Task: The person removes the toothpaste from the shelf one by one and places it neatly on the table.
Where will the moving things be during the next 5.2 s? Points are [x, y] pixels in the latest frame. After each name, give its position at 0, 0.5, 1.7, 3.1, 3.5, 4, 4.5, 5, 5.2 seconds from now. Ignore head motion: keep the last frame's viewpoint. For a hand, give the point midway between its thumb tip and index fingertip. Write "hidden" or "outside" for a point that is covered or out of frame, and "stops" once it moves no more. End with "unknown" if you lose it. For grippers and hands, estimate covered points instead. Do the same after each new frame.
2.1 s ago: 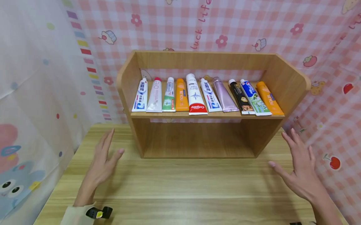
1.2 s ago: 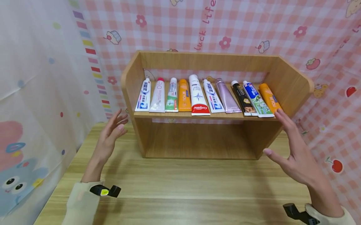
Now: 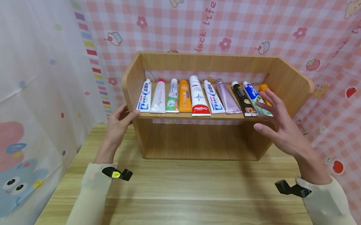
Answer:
right hand: [255, 108] [249, 107] [237, 96] [213, 82] [202, 86] [196, 88] [194, 91] stops

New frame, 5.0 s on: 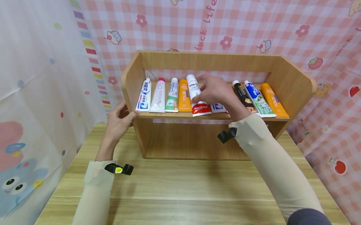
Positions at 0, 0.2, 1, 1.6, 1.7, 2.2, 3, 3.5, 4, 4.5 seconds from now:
large white and red Colgate toothpaste tube: [197, 96] [195, 96] [196, 93] [197, 88] [198, 89] [202, 95] [201, 113] [199, 127] [197, 143] [192, 159]
right hand: [193, 91] [192, 92] [194, 90] [197, 86] [198, 86] [202, 91] [201, 110] [200, 123] [197, 138] [191, 153]

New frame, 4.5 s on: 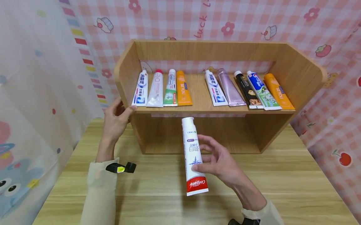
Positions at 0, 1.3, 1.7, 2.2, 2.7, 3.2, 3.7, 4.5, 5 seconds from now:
large white and red Colgate toothpaste tube: [193, 156] [195, 176] [194, 181] stops
right hand: [192, 150] [194, 169] [192, 174] [192, 174] [194, 174] [197, 171] [201, 159] [212, 134] [214, 111]

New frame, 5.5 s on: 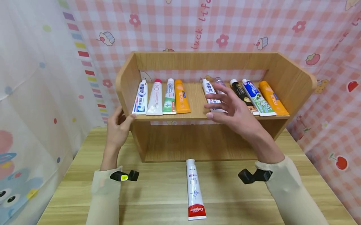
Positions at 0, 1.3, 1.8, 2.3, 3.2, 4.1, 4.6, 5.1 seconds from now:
orange toothpaste tube: [182, 97] [182, 97] [182, 97] [181, 97] [183, 98] [184, 98] [186, 101] [189, 104]
right hand: [208, 99] [190, 87] [183, 89] [181, 90] [180, 95] [183, 93] [184, 98] [188, 101]

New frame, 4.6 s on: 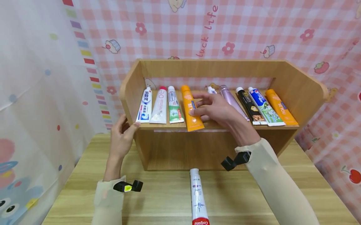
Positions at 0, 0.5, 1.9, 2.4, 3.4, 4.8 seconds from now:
orange toothpaste tube: [191, 109] [194, 112] [207, 138] [210, 150] [214, 167] [214, 190]
right hand: [189, 105] [193, 108] [205, 133] [208, 145] [211, 161] [211, 182]

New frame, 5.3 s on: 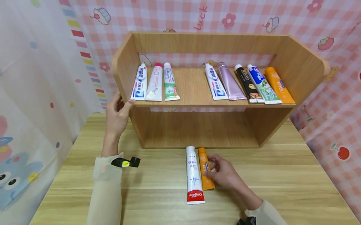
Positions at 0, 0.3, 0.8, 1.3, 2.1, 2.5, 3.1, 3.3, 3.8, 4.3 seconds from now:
right hand: [204, 163] [205, 164] [206, 162] [207, 151] [208, 131] [210, 120] [203, 92] [200, 85] [191, 76] [181, 71]

